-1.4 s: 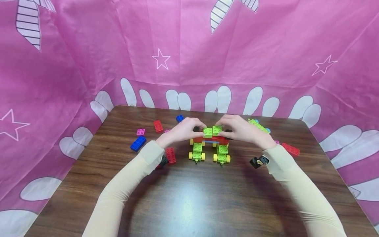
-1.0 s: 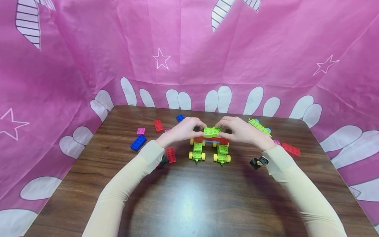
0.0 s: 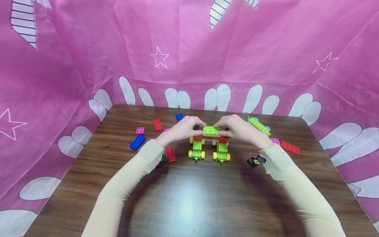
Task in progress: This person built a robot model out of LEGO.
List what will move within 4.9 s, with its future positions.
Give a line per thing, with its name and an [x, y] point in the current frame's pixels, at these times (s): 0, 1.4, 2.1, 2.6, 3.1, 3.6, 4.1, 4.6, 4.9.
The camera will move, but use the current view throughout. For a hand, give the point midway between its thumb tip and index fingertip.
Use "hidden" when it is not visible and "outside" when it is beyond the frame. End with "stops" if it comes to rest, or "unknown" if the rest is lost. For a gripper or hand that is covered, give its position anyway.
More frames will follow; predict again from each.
left hand: [210, 131] [210, 131] [211, 131] [211, 131] [211, 131] [211, 132] [211, 131] [206, 128] [197, 124]

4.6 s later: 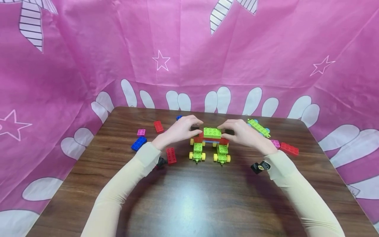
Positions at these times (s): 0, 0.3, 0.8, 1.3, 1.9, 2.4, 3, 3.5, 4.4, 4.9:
blue rectangular brick: [139, 144] [139, 144] [139, 144] [139, 144] [140, 142] [141, 143] [142, 143] [146, 134] [185, 119] [204, 124]
left hand: [206, 129] [196, 125] [174, 124] [156, 128] [141, 144] [140, 147] [140, 145] [144, 135] [182, 121] [202, 125]

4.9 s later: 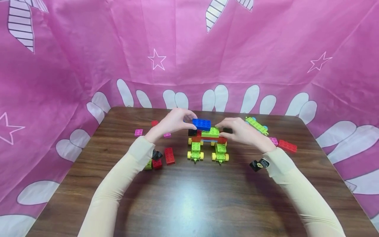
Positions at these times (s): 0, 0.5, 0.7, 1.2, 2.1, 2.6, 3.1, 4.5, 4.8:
blue rectangular brick: [201, 124] [207, 127] [208, 127] [210, 128] stops
left hand: [200, 124] [207, 127] stops

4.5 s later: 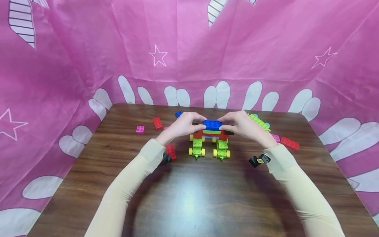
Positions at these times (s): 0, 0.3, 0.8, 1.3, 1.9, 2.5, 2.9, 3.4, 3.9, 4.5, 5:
blue rectangular brick: [178, 115] [178, 115] [178, 115] [178, 115] [178, 115] [178, 115] [183, 118] [183, 122] [183, 121] [183, 118] [184, 109]
left hand: [210, 124] [211, 125] [211, 125] [211, 125] [208, 119] [190, 115] [185, 117] [182, 122] [181, 123] [182, 118] [182, 110]

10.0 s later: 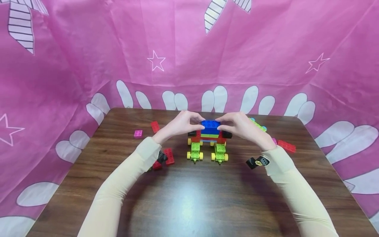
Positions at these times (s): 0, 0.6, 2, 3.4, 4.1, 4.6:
left hand: [209, 125] [209, 125] [209, 125] [202, 121] [162, 122] [158, 127]

